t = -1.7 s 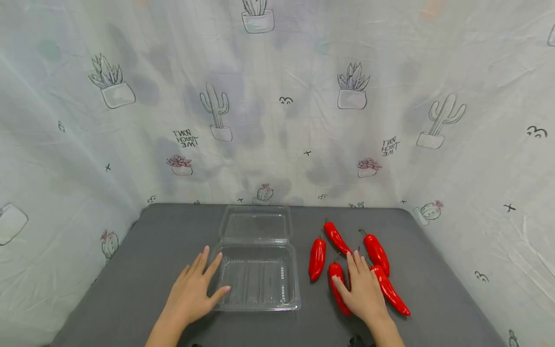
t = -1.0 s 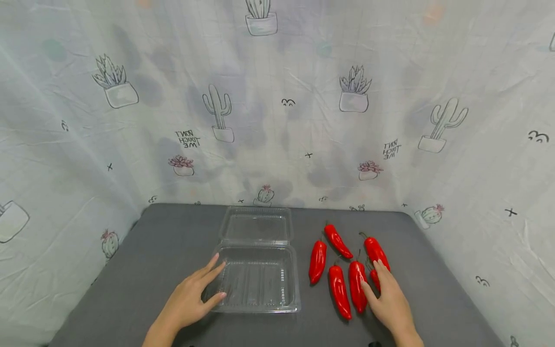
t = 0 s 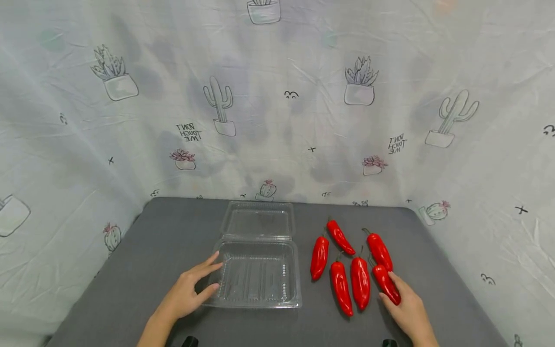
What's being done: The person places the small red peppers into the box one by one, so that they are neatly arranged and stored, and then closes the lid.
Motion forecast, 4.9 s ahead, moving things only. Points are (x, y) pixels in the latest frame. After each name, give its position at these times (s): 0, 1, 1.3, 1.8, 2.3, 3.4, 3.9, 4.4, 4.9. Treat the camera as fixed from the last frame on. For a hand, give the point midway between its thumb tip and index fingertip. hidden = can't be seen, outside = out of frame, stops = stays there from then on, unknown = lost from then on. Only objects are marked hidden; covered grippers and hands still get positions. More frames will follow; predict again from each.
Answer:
red chili pepper: (389, 288) (389, 288) (389, 288) (389, 286) (386, 283) (362, 275) (343, 271) (320, 263) (299, 261)
right hand: (384, 287) (385, 287) (386, 287) (386, 285) (383, 282) (359, 274) (339, 272) (317, 265) (295, 263)

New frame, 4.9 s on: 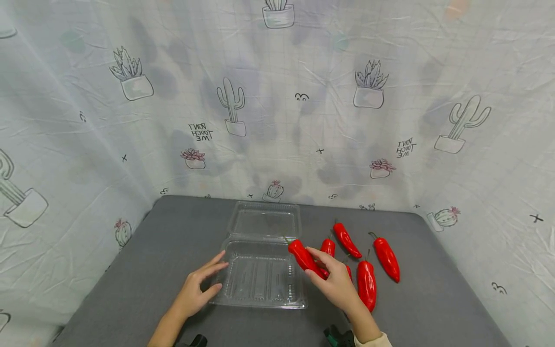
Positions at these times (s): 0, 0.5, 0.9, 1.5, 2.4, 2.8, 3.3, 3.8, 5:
red chili pepper: (308, 259) (288, 261) (274, 266) (265, 272) (263, 285) (263, 290) (263, 291) stops
right hand: (303, 263) (283, 265) (267, 269) (258, 275) (255, 288) (254, 292) (254, 294) (254, 294) (261, 271)

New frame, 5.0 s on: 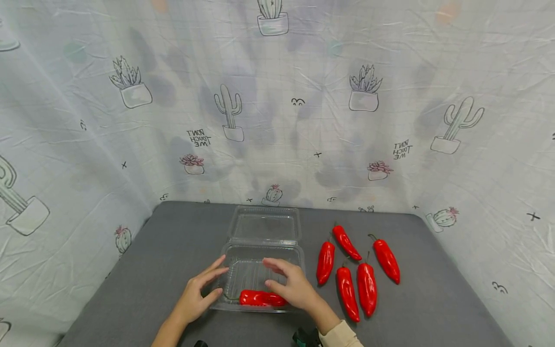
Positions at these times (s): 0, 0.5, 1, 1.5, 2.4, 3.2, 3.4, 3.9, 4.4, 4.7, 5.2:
right hand: (260, 274) (275, 262) (315, 253) (349, 249) (395, 253) (391, 254) (389, 255) stops

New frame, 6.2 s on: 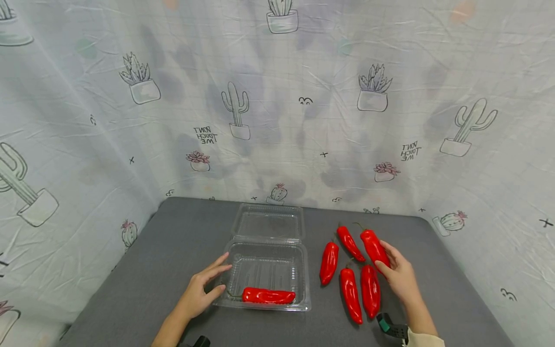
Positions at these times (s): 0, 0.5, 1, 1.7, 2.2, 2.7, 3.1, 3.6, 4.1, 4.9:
red chili pepper: (376, 250) (361, 248) (340, 250) (305, 254) (286, 259) (273, 268) (271, 275) (271, 279) stops
right hand: (374, 252) (359, 252) (339, 253) (305, 258) (283, 262) (270, 270) (266, 276) (267, 280) stops

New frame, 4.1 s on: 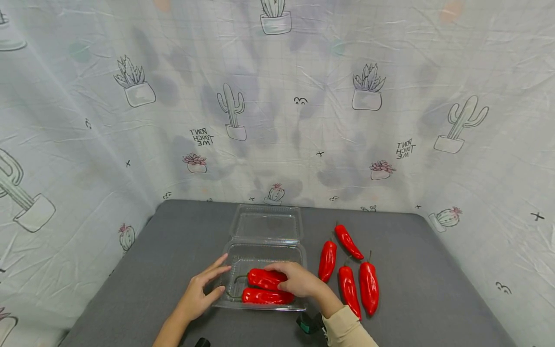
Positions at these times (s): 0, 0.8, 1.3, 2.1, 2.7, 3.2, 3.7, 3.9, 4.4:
right hand: (267, 282) (267, 282) (265, 280) (266, 271) (276, 266) (308, 266) (341, 269) (355, 270) (369, 270)

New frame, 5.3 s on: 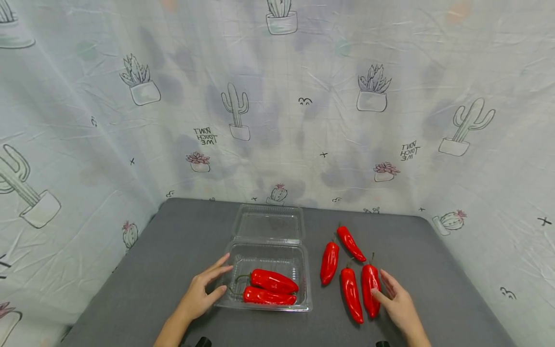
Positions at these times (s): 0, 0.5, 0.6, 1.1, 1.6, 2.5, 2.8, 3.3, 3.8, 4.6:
right hand: (372, 282) (370, 284) (370, 284) (372, 286) (372, 286) (376, 284) (376, 283) (377, 282) (375, 280) (360, 277)

